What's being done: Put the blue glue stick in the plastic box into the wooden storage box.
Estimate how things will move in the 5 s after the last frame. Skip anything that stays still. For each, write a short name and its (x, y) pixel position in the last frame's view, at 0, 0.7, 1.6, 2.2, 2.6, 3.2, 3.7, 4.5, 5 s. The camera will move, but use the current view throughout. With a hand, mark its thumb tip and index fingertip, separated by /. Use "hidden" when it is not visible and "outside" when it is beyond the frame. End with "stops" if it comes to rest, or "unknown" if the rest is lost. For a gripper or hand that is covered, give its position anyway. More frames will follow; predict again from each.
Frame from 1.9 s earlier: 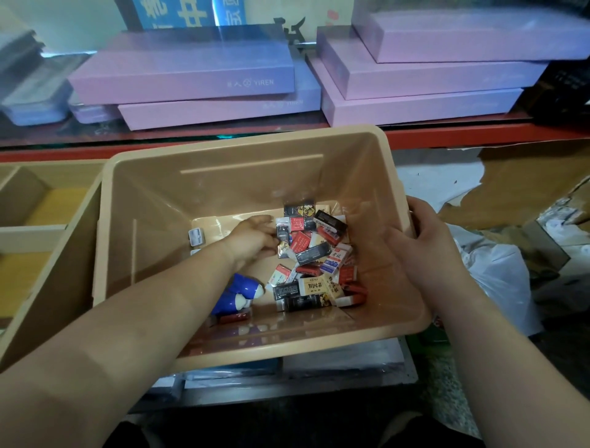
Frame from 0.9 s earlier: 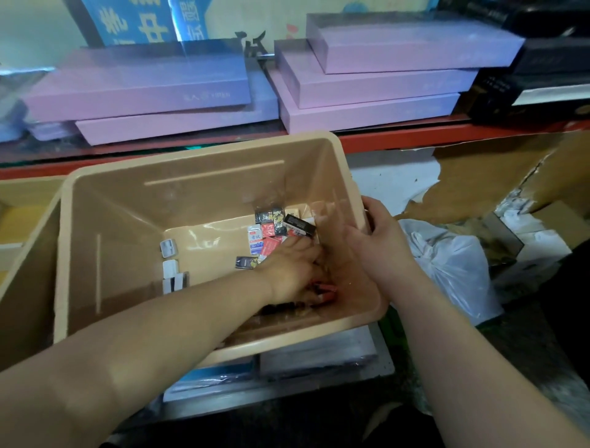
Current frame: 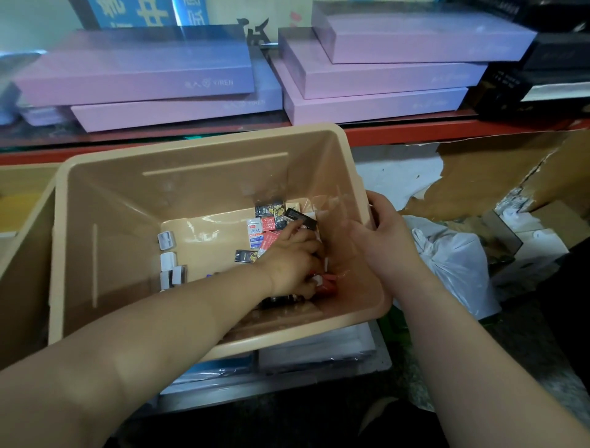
beige plastic box: (219, 242) (226, 246) (225, 245) (227, 245) (228, 246) (233, 245) stops
blue glue stick with white cap: (219, 287) (219, 287) (224, 288) (227, 288) (190, 275) (187, 275) stops
red-sleeved eraser: (204, 319) (204, 319) (204, 319) (204, 319) (204, 319) (204, 319) (204, 319) (215, 322) (235, 298)
left hand: (309, 290)/(308, 278) (241, 244)/(245, 231) (270, 243)/(284, 236) (231, 306)/(235, 282) (209, 252)/(202, 240) (218, 305)/(226, 301) (188, 302)/(204, 304) (203, 315)/(225, 311) (234, 301)/(244, 295)

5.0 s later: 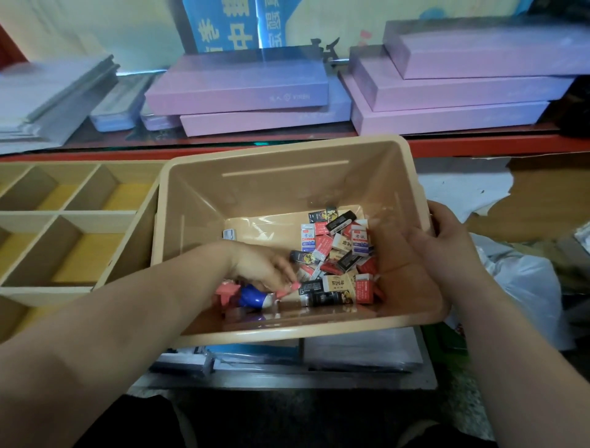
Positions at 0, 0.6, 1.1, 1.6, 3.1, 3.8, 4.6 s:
left hand: (289, 292)/(297, 288) (288, 231)/(297, 228) (312, 233)/(320, 219) (284, 228)/(281, 219) (289, 284)/(298, 279) (250, 341)/(256, 334) (220, 307)/(220, 299)
right hand: (400, 216)/(406, 196) (399, 215)/(407, 200) (400, 214)/(406, 199) (397, 214)/(404, 199) (394, 213)/(404, 205) (398, 215)/(405, 208) (249, 298)/(249, 277)

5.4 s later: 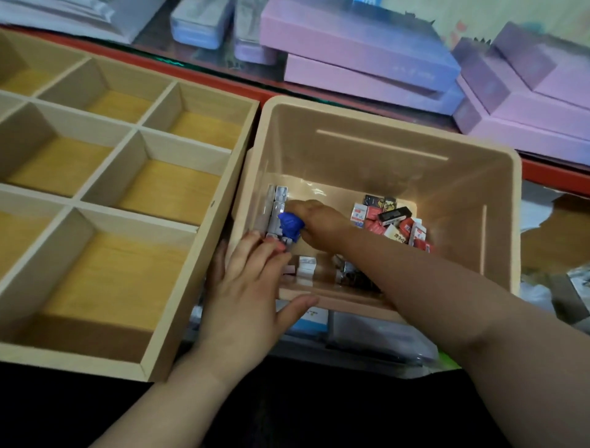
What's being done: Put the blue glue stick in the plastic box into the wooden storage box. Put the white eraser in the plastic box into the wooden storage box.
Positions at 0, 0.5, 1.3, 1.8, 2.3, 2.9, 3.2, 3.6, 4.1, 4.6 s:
blue glue stick with white cap: (296, 236) (293, 239) (284, 122) (214, 130) (219, 135) (225, 139) (221, 127) stops
blue glue stick with white cap: (291, 224) (297, 225) (288, 65) (192, 90) (191, 94) (175, 113) stops
left hand: (312, 293)/(287, 261) (312, 291)/(287, 267) (317, 292)/(308, 257) (190, 224)/(194, 174) (187, 217)/(190, 164) (192, 219)/(193, 164) (194, 220)/(195, 169) (197, 220)/(201, 171) (313, 290)/(296, 287) (310, 272)/(294, 276)
right hand: (301, 231)/(288, 211) (294, 241)/(293, 222) (274, 97)/(277, 72) (196, 114)/(199, 90) (191, 117)/(187, 86) (173, 120)/(175, 101) (203, 134)/(194, 94) (220, 115)/(209, 74) (324, 249)/(317, 229) (300, 275)/(291, 257)

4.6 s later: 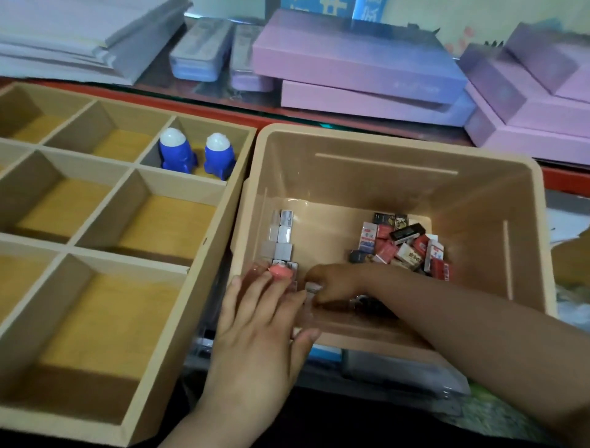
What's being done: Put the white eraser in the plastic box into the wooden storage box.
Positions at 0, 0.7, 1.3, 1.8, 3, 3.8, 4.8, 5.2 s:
bunch of white and pink erasers: (313, 289) (302, 291) (301, 299) (298, 294) (81, 111) (115, 146) stops
left hand: (311, 308)/(300, 307) (312, 304)/(280, 271) (311, 313)/(263, 252) (311, 308)/(265, 252) (12, 200)/(24, 157) (27, 202)/(41, 157) (288, 371)/(284, 357) (298, 321)/(296, 323)
right hand: (310, 301)/(301, 280) (285, 297)/(281, 285) (272, 297)/(279, 290) (295, 294)/(294, 290) (81, 113)/(83, 110) (114, 132)/(95, 121) (321, 264)/(306, 250) (293, 293)/(268, 283)

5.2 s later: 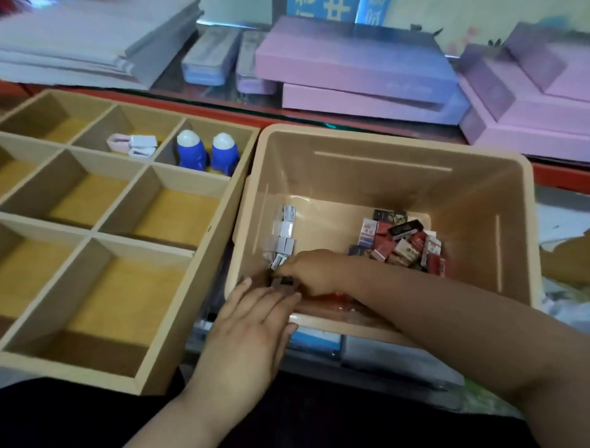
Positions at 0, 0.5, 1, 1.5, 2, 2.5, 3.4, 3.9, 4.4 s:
bunch of small white erasers: (288, 222) (288, 222) (288, 222) (288, 222) (288, 222) (287, 225) (285, 237) (291, 240) (289, 258)
left hand: (291, 303)/(292, 308) (290, 333)/(297, 313) (292, 326)/(299, 309) (294, 320)/(300, 305) (293, 320)/(301, 303) (294, 322)/(304, 299) (295, 320)/(303, 305) stops
right hand: (294, 283)/(270, 274) (291, 285)/(273, 276) (297, 287)/(279, 278) (289, 288)/(287, 289) (299, 288)/(283, 278) (295, 231)/(286, 216) (294, 240)/(280, 230) (296, 242)/(287, 235) (291, 268)/(285, 242)

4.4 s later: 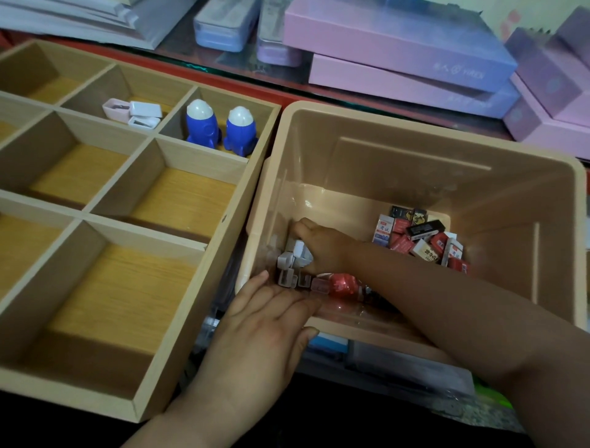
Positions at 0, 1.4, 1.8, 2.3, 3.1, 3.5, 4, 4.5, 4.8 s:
bunch of small white erasers: (301, 253) (358, 188) (89, 45) (31, 74) (35, 96) stops
pair of small white erasers: (328, 273) (328, 273) (328, 273) (328, 273) (328, 273) (328, 273) (327, 271) (291, 261) (291, 255)
left hand: (313, 328)/(319, 310) (272, 329)/(283, 298) outside outside (363, 329)/(380, 317) (324, 322)/(327, 335) stops
right hand: (301, 264)/(295, 235) (350, 184)/(339, 161) (80, 39)/(77, 17) (28, 79)/(24, 64) (353, 210)/(340, 201) (337, 270)/(336, 255) (326, 271)/(321, 267) (286, 271)/(286, 253) (282, 258)/(286, 249)

